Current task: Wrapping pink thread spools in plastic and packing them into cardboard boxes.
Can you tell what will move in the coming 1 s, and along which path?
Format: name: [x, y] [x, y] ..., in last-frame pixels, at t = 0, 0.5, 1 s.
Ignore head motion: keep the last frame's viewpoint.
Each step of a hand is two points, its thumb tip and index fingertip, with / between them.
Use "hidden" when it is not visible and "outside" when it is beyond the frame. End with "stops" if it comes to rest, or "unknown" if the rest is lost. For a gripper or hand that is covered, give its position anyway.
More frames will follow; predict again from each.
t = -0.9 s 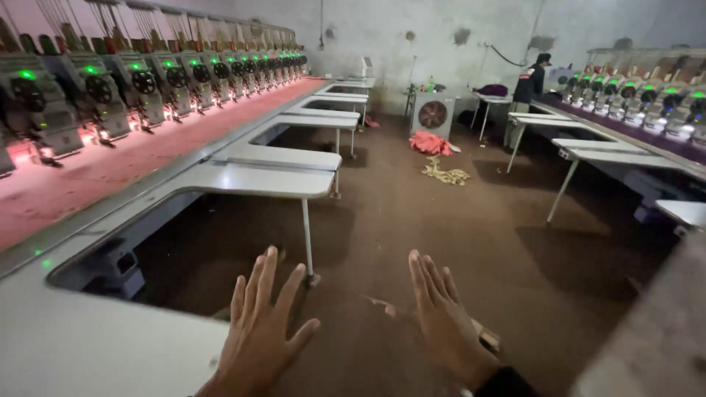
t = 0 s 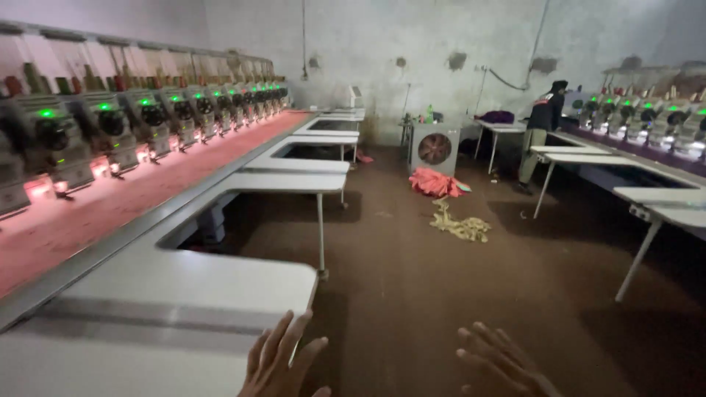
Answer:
left hand: [335, 391]/[322, 344] [354, 226]/[349, 206] [377, 149]/[371, 136]
right hand: [465, 390]/[460, 352] [405, 213]/[401, 197] [407, 152]/[408, 138]

